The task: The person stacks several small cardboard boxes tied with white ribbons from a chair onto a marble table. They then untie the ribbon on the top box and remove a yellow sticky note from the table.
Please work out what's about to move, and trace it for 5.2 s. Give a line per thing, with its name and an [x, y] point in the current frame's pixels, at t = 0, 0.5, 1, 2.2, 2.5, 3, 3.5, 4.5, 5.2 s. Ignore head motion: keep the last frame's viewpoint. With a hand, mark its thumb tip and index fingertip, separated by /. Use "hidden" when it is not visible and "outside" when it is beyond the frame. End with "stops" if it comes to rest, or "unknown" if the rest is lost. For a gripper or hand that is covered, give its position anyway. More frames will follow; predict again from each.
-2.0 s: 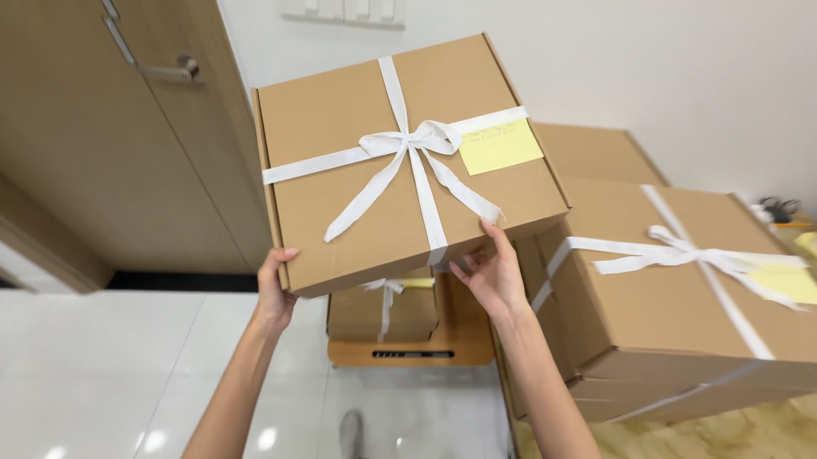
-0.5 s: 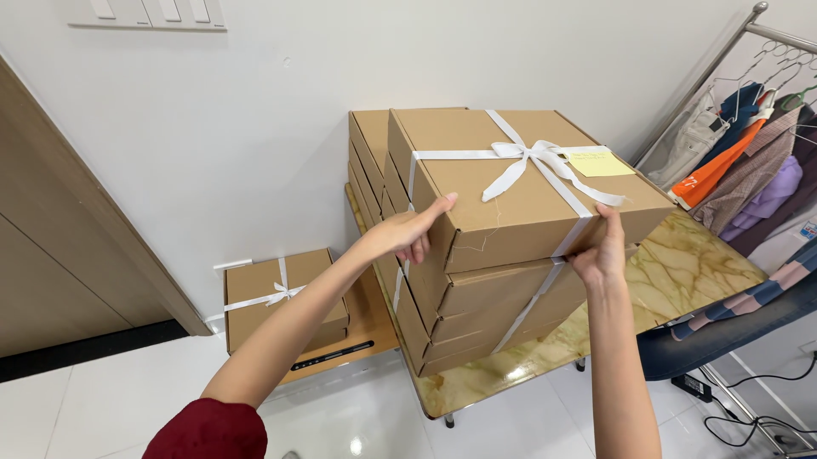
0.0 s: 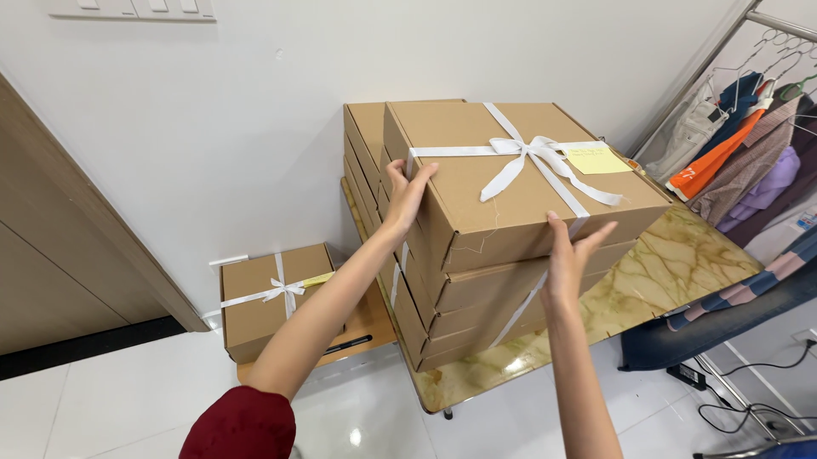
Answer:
cardboard box with white ribbon and large yellow note: [521, 176] [520, 177] [522, 177] [518, 253] stops
cardboard box with white ribbon and folded yellow note: [278, 296] [278, 296] [278, 296] [278, 296] [278, 296] [278, 296] [282, 288] [279, 288] [209, 171]
left hand: [441, 165]/[405, 163] [436, 178]/[409, 180] [443, 181]/[409, 183] [309, 196]/[311, 203] [148, 226]/[164, 235] [171, 285]/[179, 292] [240, 310]/[228, 332] [241, 328]/[240, 348] [108, 262]/[134, 268]
right hand: [544, 213]/[614, 224] [543, 234]/[576, 252] [536, 242]/[572, 248] [377, 216]/[372, 205] [301, 213]/[294, 212] [311, 233]/[304, 235] [305, 263]/[301, 266] [287, 295]/[285, 298] [283, 191]/[307, 209]

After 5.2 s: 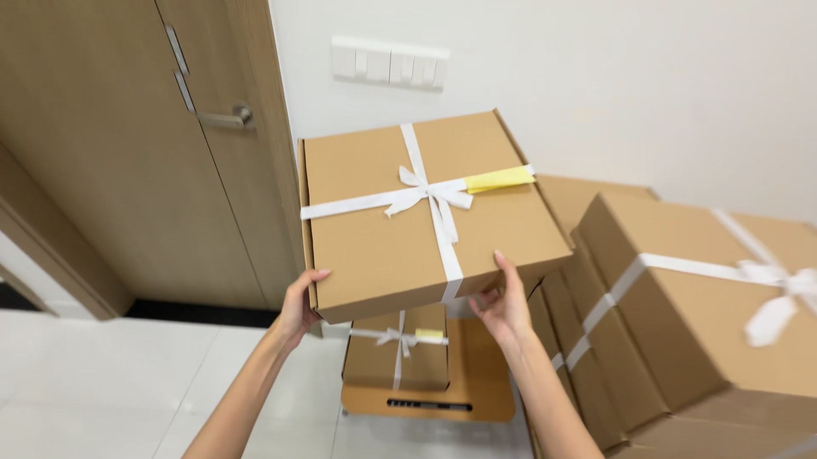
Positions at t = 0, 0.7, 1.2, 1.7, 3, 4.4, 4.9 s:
cardboard box with white ribbon and folded yellow note: [428, 210] [758, 180] outside [812, 272] [672, 327] stops
cardboard box with white ribbon bow: [397, 351] [397, 351] [397, 351] [397, 351] [397, 351] [396, 336] [395, 329]
left hand: [327, 267]/[330, 274] [626, 218]/[585, 241] outside/[708, 292] outside/[702, 344] [519, 250]/[513, 288] [358, 344]/[344, 351] [364, 326]/[348, 350]
right hand: [496, 247]/[495, 266] outside outside outside [719, 285]/[719, 275] [442, 305]/[442, 307] [435, 308]/[435, 309]

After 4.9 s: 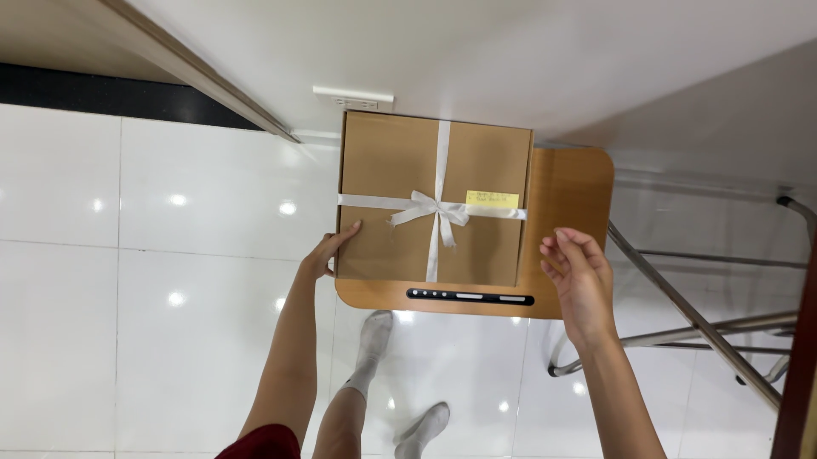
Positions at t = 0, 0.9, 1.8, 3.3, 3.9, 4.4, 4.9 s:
cardboard box with white ribbon bow: [434, 201] [440, 217] [425, 266] hidden hidden hidden hidden
left hand: [370, 215]/[341, 234] [366, 258]/[350, 251] [333, 323]/[340, 311] unknown
right hand: [561, 236]/[556, 232] [572, 272]/[564, 264] [544, 327]/[551, 310] unknown

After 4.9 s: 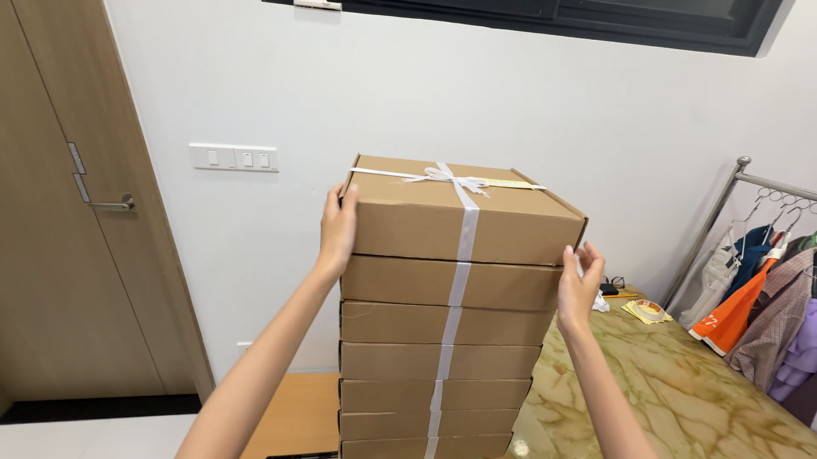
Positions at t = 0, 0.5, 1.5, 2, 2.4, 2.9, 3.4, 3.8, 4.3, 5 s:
cardboard box with white ribbon bow: [462, 209] [437, 214] stops
left hand: [357, 185]/[345, 185] [560, 261]/[559, 258] [607, 302]/[611, 306] [576, 364]/[561, 357] [557, 400]/[542, 387] [553, 401]/[539, 390] stops
right hand: [568, 250]/[585, 246] [667, 301]/[677, 294] [749, 378]/[747, 378] [716, 380]/[715, 377] [675, 402]/[675, 391] [676, 408]/[675, 396] [680, 409]/[677, 397] stops

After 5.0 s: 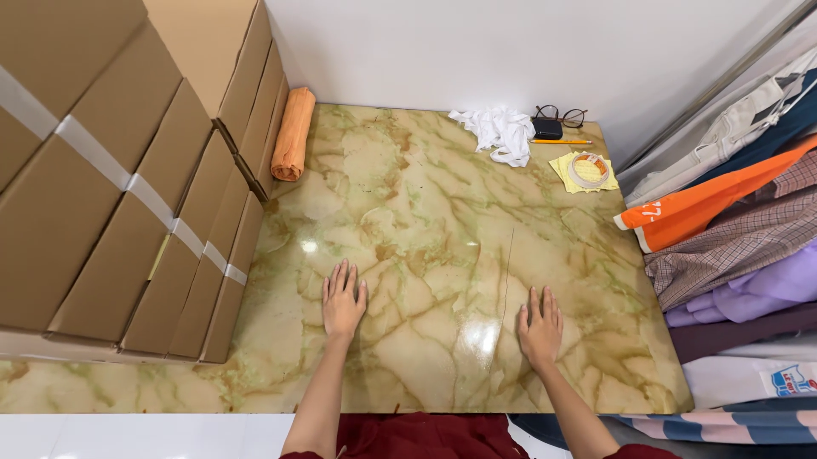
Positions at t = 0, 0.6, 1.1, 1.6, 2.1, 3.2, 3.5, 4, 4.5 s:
left hand: [365, 284]/[356, 266] [366, 284]/[357, 265] [370, 291]/[373, 282] [268, 345]/[286, 329] outside outside outside outside unknown
right hand: [524, 308]/[532, 288] [518, 303]/[533, 282] [553, 298]/[542, 286] [607, 308]/[584, 284] [409, 201]/[394, 252] outside outside unknown

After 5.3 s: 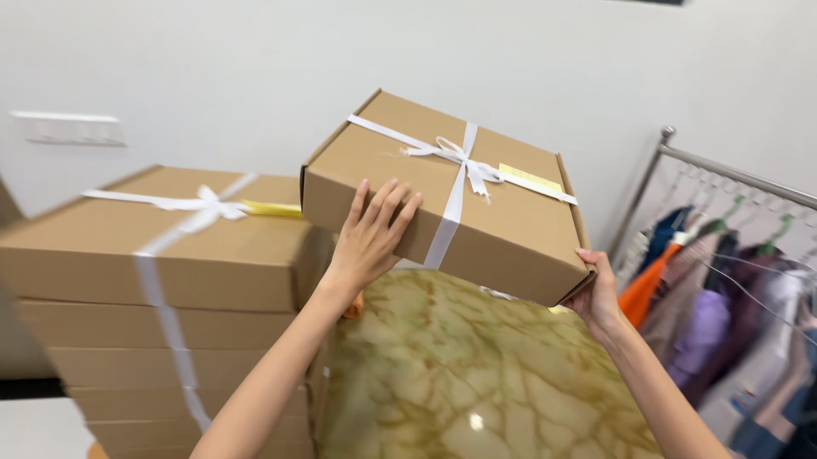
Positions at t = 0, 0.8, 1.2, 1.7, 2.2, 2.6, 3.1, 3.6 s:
cardboard box with white ribbon bow: [449, 191] [464, 355] [452, 332] [448, 329] [442, 335] stops
small yellow sticky note: [530, 180] [510, 328] [491, 310] [485, 314] [483, 325] [480, 317] [517, 301] [549, 299]
left hand: [396, 239]/[421, 194] [442, 406]/[450, 353] [441, 388]/[447, 344] [442, 353]/[434, 342] [422, 343]/[416, 335] [416, 340]/[412, 333] [480, 309]/[480, 308] [502, 289]/[500, 287]
right hand: [581, 247]/[560, 263] [556, 351]/[554, 374] [533, 335]/[530, 356] [508, 330]/[518, 353] [492, 324]/[501, 321] [495, 311]/[502, 313] [536, 306]/[540, 307] [557, 312]/[560, 314]

